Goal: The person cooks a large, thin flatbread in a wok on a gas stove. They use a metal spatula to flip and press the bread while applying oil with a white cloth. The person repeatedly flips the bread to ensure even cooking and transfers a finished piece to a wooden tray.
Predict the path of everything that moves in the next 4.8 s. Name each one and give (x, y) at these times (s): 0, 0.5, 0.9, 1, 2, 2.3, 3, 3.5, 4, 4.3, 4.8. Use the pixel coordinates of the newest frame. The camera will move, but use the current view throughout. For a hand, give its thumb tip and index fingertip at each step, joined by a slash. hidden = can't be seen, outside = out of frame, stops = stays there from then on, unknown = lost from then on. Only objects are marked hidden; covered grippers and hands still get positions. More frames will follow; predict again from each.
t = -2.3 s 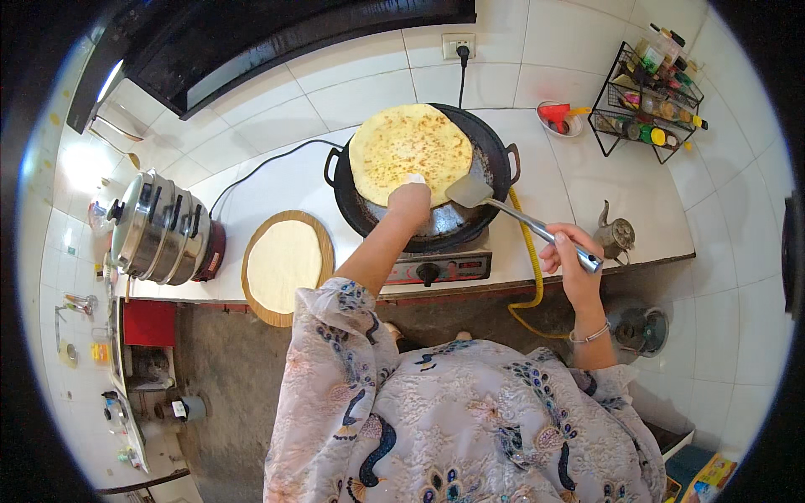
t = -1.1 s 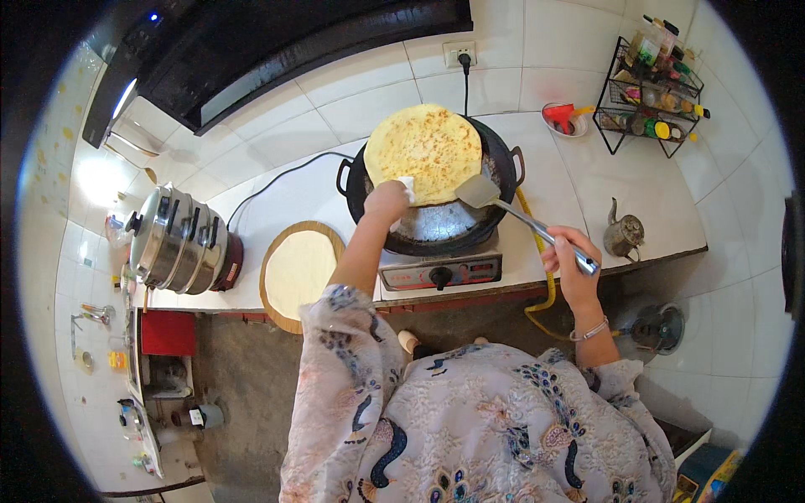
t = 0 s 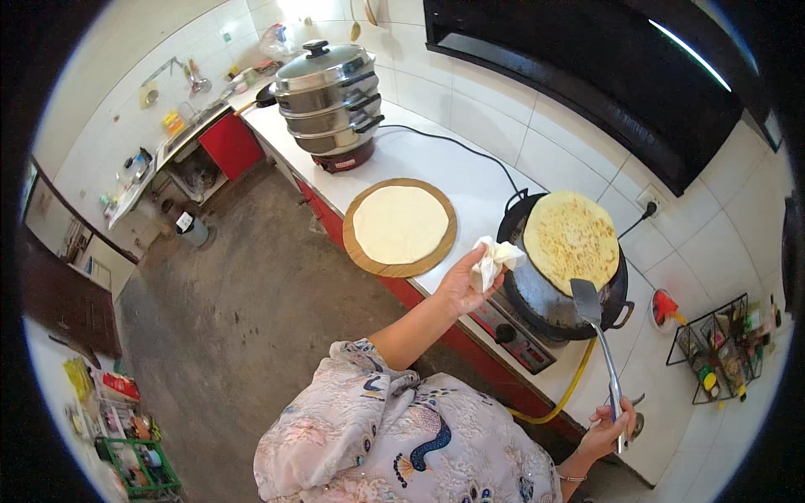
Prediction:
golden-spotted flatbread: (571, 243) (571, 243) (571, 243) (571, 243) (562, 230) (559, 227) (570, 235) (587, 237) (617, 241) (618, 226) (615, 246)
metal spatula: (605, 351) (602, 360) (588, 348) (597, 351) (613, 310) (621, 296) (625, 313) (629, 354) (663, 298) (703, 234) (699, 255)
white cloth: (496, 259) (480, 269) (460, 278) (476, 282) (450, 280) (442, 280) (451, 273) (581, 255) (592, 234) (597, 158) (589, 182)
left hand: (481, 246)/(492, 249) (472, 251)/(487, 257) (469, 266)/(477, 269) (474, 268)/(479, 274) (452, 267)/(456, 271) (443, 270)/(448, 273) (435, 255)/(454, 252) (575, 260)/(577, 245) (593, 235)/(586, 231) (610, 158)/(601, 160) (609, 185)/(600, 184)
right hand: (629, 413)/(623, 399) (630, 414)/(622, 401) (632, 388)/(624, 381) (638, 385)/(628, 378) (668, 343)/(647, 333) (691, 329)/(666, 318) (658, 356)/(646, 346) (644, 380)/(642, 371) (679, 307)/(664, 319) (726, 216)/(704, 234) (726, 238)/(703, 253)

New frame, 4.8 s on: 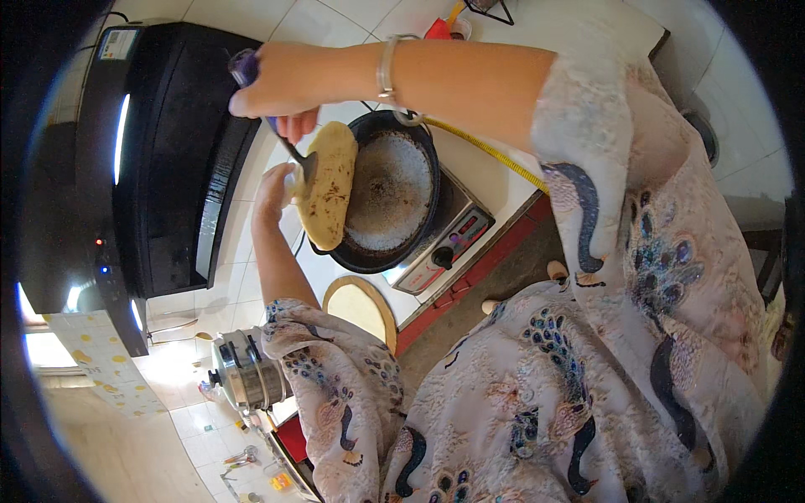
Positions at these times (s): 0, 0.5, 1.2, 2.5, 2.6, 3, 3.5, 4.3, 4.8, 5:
golden-spotted flatbread: (327, 186) (372, 196) (382, 180) (395, 198) (403, 195) (400, 202) (402, 201) (387, 208) stops
metal spatula: (279, 135) (419, 155) (395, 148) (455, 254) (477, 234) (400, 176) (401, 168) (393, 187) (382, 194) (383, 196)
white cloth: (293, 182) (383, 194) (346, 199) (404, 210) (368, 197) (352, 200) (356, 205) (354, 323) (368, 358) (363, 371)
left hand: (292, 164)/(297, 166) (381, 192)/(378, 198) (351, 197)/(346, 198) (395, 211)/(395, 207) (369, 202)/(369, 201) (370, 198)/(369, 203) (368, 206)/(367, 210) (346, 329)/(344, 323) (360, 364)/(360, 355) (355, 377)/(356, 369)
right hand: (246, 108)/(282, 119) (421, 138)/(429, 145) (408, 113)/(425, 121) (522, 251)/(509, 248) (563, 233)/(543, 226) (437, 184)/(430, 174) (440, 176)/(434, 170) (432, 189)/(426, 184) (406, 185)/(403, 185) (406, 191)/(404, 188)

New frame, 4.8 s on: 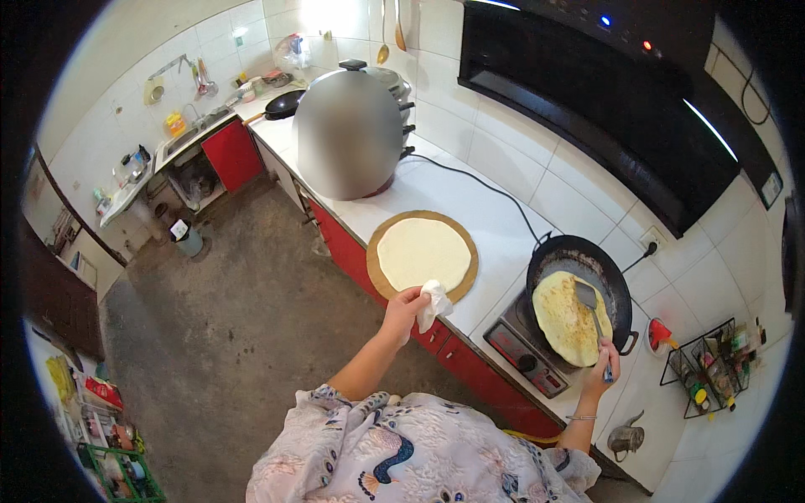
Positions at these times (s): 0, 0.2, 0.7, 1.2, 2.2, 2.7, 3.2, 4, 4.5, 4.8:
metal spatula: (597, 327) (595, 327) (594, 327) (591, 324) (607, 330) (602, 334) (602, 336) (593, 327) (601, 334) (610, 349)
white cloth: (434, 303) (414, 294) (382, 291) (376, 293) (418, 295) (429, 296) (433, 305) (429, 312) (438, 308) (518, 272)
left hand: (428, 294)/(433, 291) (405, 285)/(412, 283) (372, 282)/(377, 280) (364, 284)/(369, 282) (407, 284)/(414, 280) (420, 287)/(426, 282) (423, 295)/(429, 290) (419, 302)/(426, 295) (430, 296)/(436, 291) (514, 269)/(515, 264)
right hand: (607, 350)/(603, 344) (602, 349)/(599, 343) (602, 349)/(600, 341) (601, 347)/(599, 339) (610, 353)/(608, 347) (603, 353)/(601, 348) (598, 355)/(598, 351) (582, 345)/(584, 343) (593, 354)/(602, 349) (602, 375)/(609, 366)

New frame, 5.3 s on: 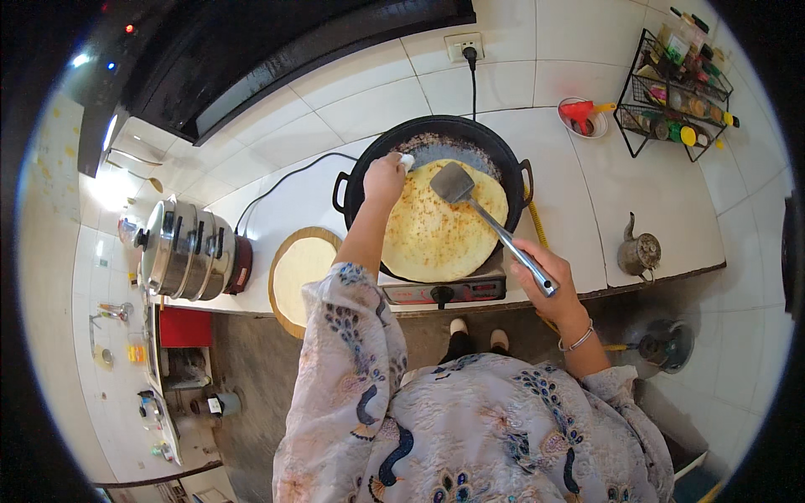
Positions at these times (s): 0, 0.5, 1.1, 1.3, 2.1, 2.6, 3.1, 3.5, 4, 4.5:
golden-spotted flatbread: (440, 221) (440, 221) (440, 221) (439, 215) (443, 212) (441, 212) (449, 218) (457, 216) (451, 219) (451, 219)
metal spatula: (492, 223) (479, 221) (519, 215) (521, 215) (563, 218) (540, 234) (566, 275) (522, 188) (492, 200) (479, 215)
white cloth: (405, 162) (389, 132) (370, 193) (399, 213) (435, 204) (474, 230) (489, 233) (410, 190) (404, 198) (404, 194)
left hand: (403, 167)/(398, 160) (384, 135)/(382, 127) (362, 195)/(362, 189) (401, 213)/(394, 211) (435, 201)/(428, 199) (470, 231)/(467, 224) (485, 234)/(480, 227) (411, 197)/(407, 196) (418, 208)/(413, 209) (417, 209)/(416, 207)
right hand: (517, 269)/(520, 243) (504, 277)/(511, 248) (552, 246)/(548, 234) (553, 240)/(549, 232) (593, 212)/(590, 215) (601, 193)/(591, 204) (660, 254)/(640, 255) (582, 213)/(571, 199) (527, 222)/(520, 213) (519, 238)/(511, 229)

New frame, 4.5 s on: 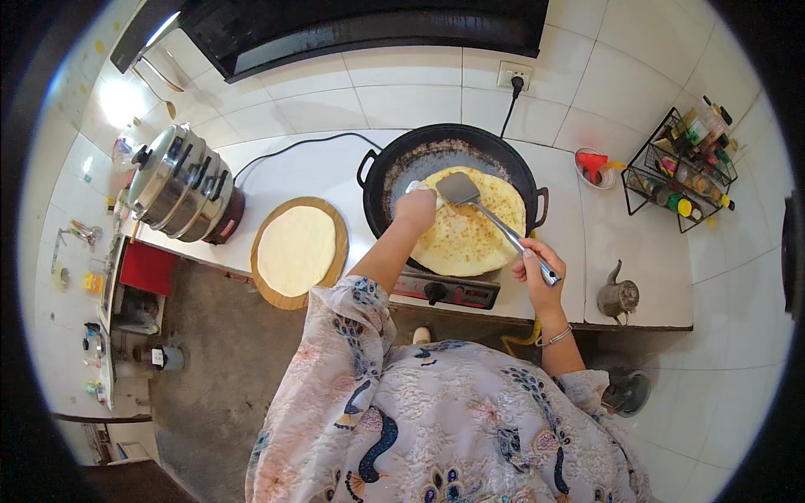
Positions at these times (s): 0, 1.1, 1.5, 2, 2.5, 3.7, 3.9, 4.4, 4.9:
metal spatula: (497, 223) (483, 241) (485, 242) (473, 244) (475, 237) (445, 251) (450, 249) (465, 250) (463, 254)
white cloth: (421, 190) (368, 273) (354, 281) (330, 291) (329, 302) (331, 300) (330, 301) (340, 305) (345, 304)
left hand: (430, 207)/(429, 205) (358, 270)/(359, 264) (338, 272)/(347, 268) (317, 283)/(327, 280) (312, 296)/(324, 294) (315, 293)/(325, 290) (314, 295)/(325, 293) (324, 295)/(335, 294) (328, 296)/(340, 296)
right hand: (528, 251)/(522, 243) (507, 279)/(509, 262) (512, 272)/(515, 254) (503, 273)/(512, 249) (500, 257)/(511, 231) (518, 296)/(482, 258) (506, 277)/(478, 266) (539, 284)/(505, 269) (532, 293)/(503, 274)

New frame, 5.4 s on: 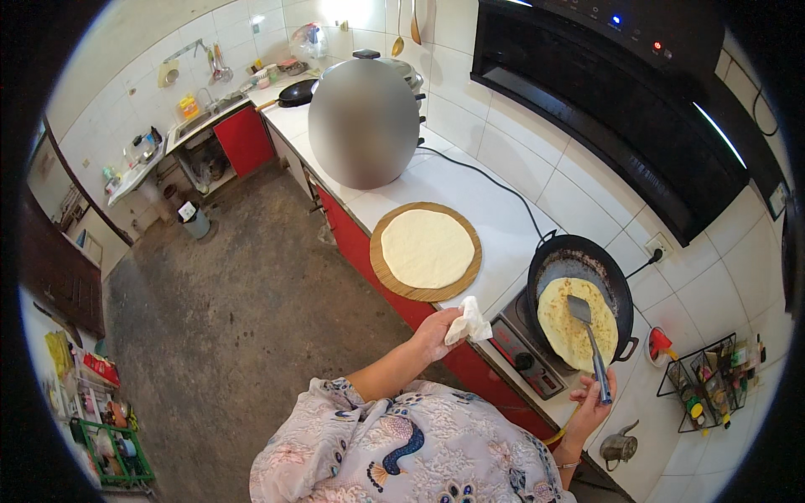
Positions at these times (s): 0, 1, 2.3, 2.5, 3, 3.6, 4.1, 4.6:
metal spatula: (592, 345) (590, 341) (590, 342) (591, 342) (590, 342) (592, 346) (611, 355) (612, 358)
white cloth: (469, 323) (472, 323) (473, 323) (473, 323) (474, 324) (472, 325) (484, 327) (507, 327)
left hand: (462, 307)/(469, 314) (464, 307)/(473, 312) (466, 307)/(474, 313) (467, 306)/(474, 313) (466, 309)/(474, 314) (466, 308)/(472, 316) (477, 313)/(484, 316) (499, 316)/(508, 319)
right hand: (599, 382)/(609, 369) (596, 381)/(605, 368) (596, 382)/(606, 367) (596, 381)/(606, 366) (594, 381)/(603, 367) (592, 386)/(600, 373) (621, 396)/(624, 384) (612, 383)/(623, 377)

